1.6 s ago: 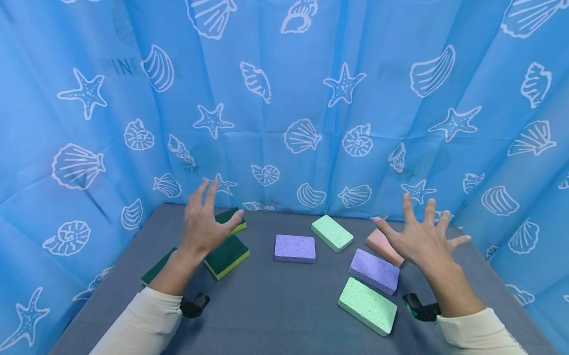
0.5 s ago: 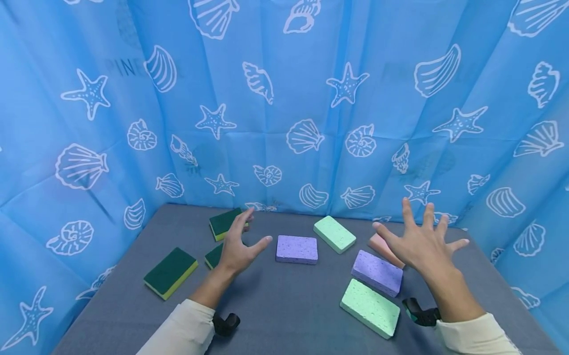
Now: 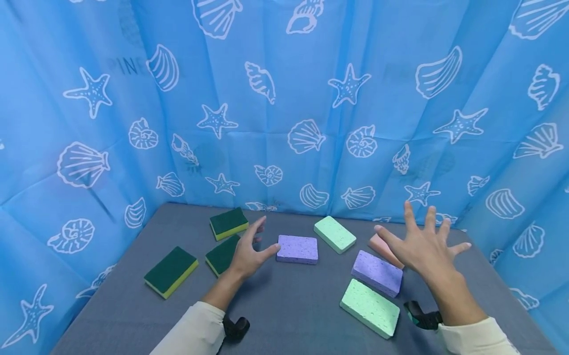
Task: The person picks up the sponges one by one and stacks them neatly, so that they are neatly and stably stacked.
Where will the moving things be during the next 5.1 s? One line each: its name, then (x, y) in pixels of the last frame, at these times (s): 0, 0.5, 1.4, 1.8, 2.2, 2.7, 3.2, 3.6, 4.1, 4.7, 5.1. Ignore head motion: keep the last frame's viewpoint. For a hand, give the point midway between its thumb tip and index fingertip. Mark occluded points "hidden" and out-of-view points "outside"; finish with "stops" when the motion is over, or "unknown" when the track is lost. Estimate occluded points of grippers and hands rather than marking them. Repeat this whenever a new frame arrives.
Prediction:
light green sponge: (370, 308) (370, 308) (370, 308) (370, 308) (370, 308) (370, 308) (370, 308) (370, 308) (369, 306) (371, 302) (372, 286)
left hand: (278, 231) (284, 237) (288, 245) stops
right hand: (400, 214) (400, 218) (394, 225) (396, 226) (406, 225) (416, 251) (398, 282) (387, 298) (385, 311) (386, 309) (387, 292)

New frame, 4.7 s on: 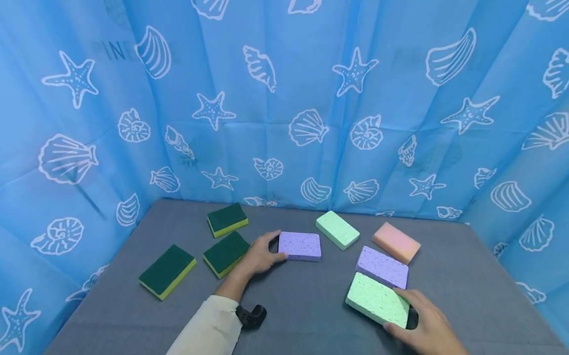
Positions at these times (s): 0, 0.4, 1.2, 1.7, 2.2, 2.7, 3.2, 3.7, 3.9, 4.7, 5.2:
light green sponge: (378, 301) (379, 285) (349, 244) (332, 237) (320, 234) (313, 233) (304, 234) (301, 238) stops
right hand: (392, 308) (395, 290) (368, 246) (349, 237) (337, 232) (330, 232) (322, 233) (319, 236) stops

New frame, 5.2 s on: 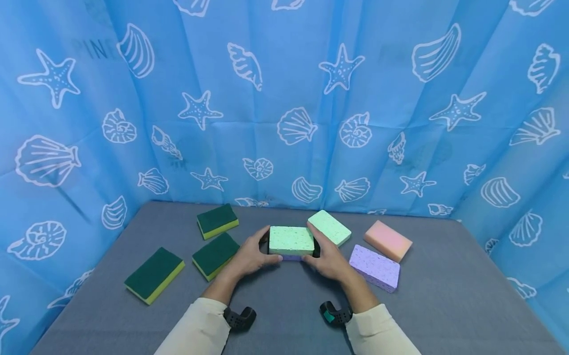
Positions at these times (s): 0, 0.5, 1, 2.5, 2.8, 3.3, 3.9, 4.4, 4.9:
right hand: (312, 239) (311, 239) (312, 237) (370, 210) (386, 210) (402, 216) (395, 245) (393, 262) (391, 270)

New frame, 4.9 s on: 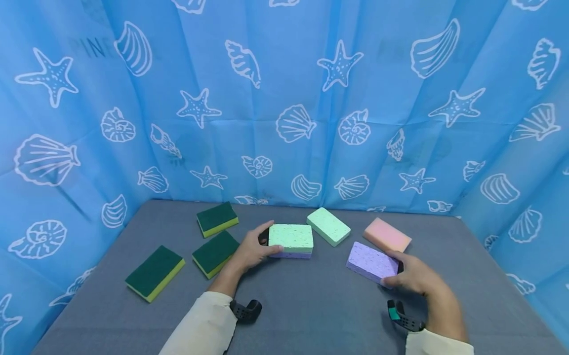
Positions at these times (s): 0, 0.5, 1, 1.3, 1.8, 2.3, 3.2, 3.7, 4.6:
purple sponge: (373, 263) (373, 265) (374, 256) (374, 249) (371, 242) (363, 230) (327, 221) (312, 219) (299, 221)
right hand: (390, 267) (390, 268) (390, 261) (389, 255) (388, 247) (381, 233) (344, 224) (330, 220) (317, 221)

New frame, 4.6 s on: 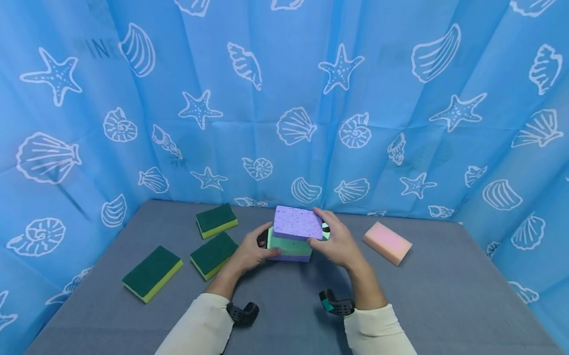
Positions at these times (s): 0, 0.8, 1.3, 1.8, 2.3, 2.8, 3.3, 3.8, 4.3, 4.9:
purple sponge: (298, 223) (292, 232) stops

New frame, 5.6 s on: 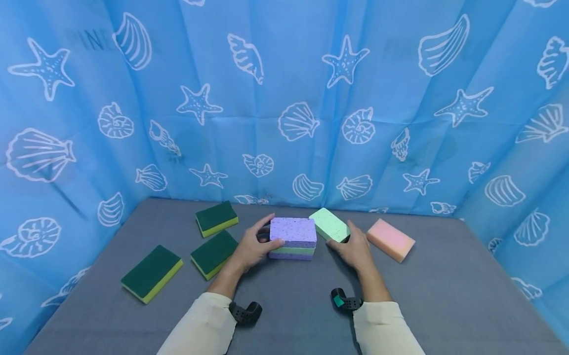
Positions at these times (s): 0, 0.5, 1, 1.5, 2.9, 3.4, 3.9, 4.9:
light green sponge: (329, 225) (330, 225) (332, 225) (336, 217) (334, 193) (322, 194) (309, 201) (294, 217)
right hand: (347, 231) (348, 233) (346, 232) (354, 223) (359, 201) (347, 201) (334, 205) (316, 216)

